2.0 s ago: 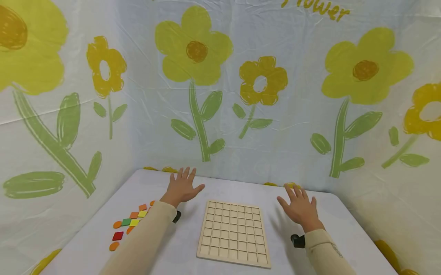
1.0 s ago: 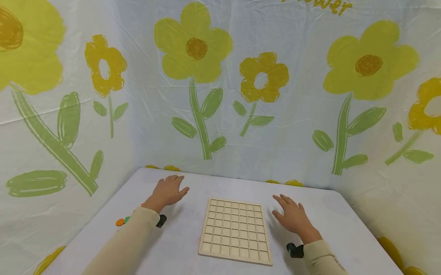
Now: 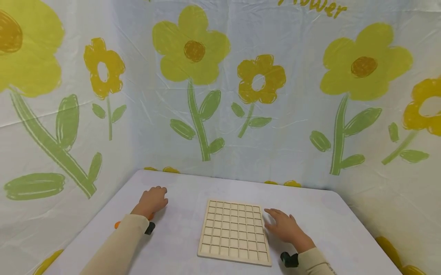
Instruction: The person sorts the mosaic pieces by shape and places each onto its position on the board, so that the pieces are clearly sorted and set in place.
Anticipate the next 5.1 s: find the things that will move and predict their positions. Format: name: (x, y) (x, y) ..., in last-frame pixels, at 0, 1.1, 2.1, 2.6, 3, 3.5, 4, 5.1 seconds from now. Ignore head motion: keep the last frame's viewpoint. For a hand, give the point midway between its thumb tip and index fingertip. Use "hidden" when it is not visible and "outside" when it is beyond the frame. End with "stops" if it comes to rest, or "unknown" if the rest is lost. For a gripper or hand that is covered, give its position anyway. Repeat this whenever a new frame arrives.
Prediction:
orange round mosaic piece: hidden hidden hidden hidden (176, 200) (188, 203) (197, 209) (209, 215)
left hand: (165, 198) (154, 207) (158, 205) (167, 204) (175, 204) (188, 207) (199, 212) (210, 217)
right hand: (267, 219) (265, 232) stops

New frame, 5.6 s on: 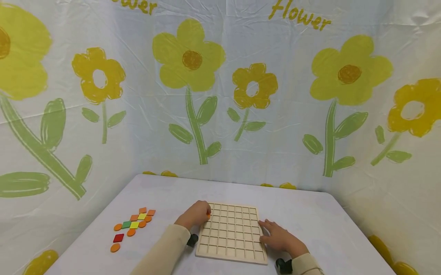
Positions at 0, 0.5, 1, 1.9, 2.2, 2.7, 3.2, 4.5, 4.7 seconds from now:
left hand: (209, 218) (211, 219) (210, 221) (198, 214) (189, 213) (173, 214) (161, 217) (148, 221) (149, 221)

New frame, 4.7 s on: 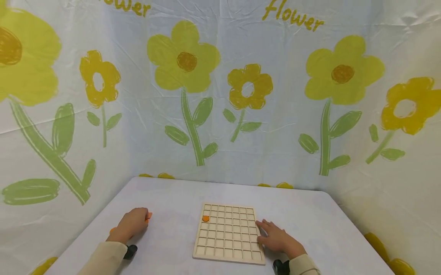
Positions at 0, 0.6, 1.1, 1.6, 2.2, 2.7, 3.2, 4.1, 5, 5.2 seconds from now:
orange round mosaic piece: hidden hidden hidden (174, 214) (186, 213) (196, 213) (205, 214) (214, 216) stops
left hand: (145, 223) (149, 223) (163, 220) (176, 218) (187, 216) (197, 216) (205, 217) (214, 219) stops

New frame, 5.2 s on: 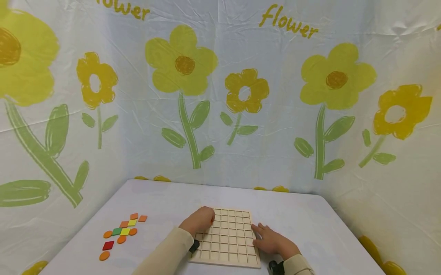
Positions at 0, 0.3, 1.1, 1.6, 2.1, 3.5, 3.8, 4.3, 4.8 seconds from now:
left hand: (211, 224) (211, 225) (198, 220) (181, 220) (168, 223) (138, 229) (135, 232) stops

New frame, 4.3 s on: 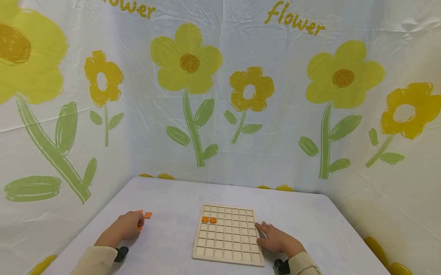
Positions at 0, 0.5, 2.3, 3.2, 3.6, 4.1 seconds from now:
orange round mosaic piece: (141, 227) (142, 227) (180, 218) (199, 218) (208, 219) (216, 221)
left hand: (139, 230) (140, 230) (181, 222) (200, 222) (209, 222) (216, 224)

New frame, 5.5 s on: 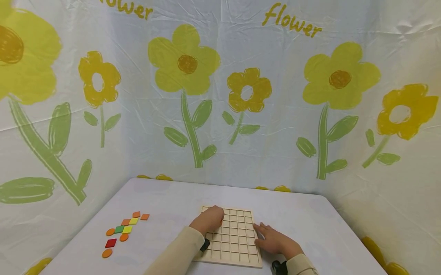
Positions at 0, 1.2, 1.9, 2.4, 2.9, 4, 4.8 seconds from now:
left hand: (221, 225) (205, 223) (186, 223) (169, 226) (154, 229) (129, 237) (126, 241)

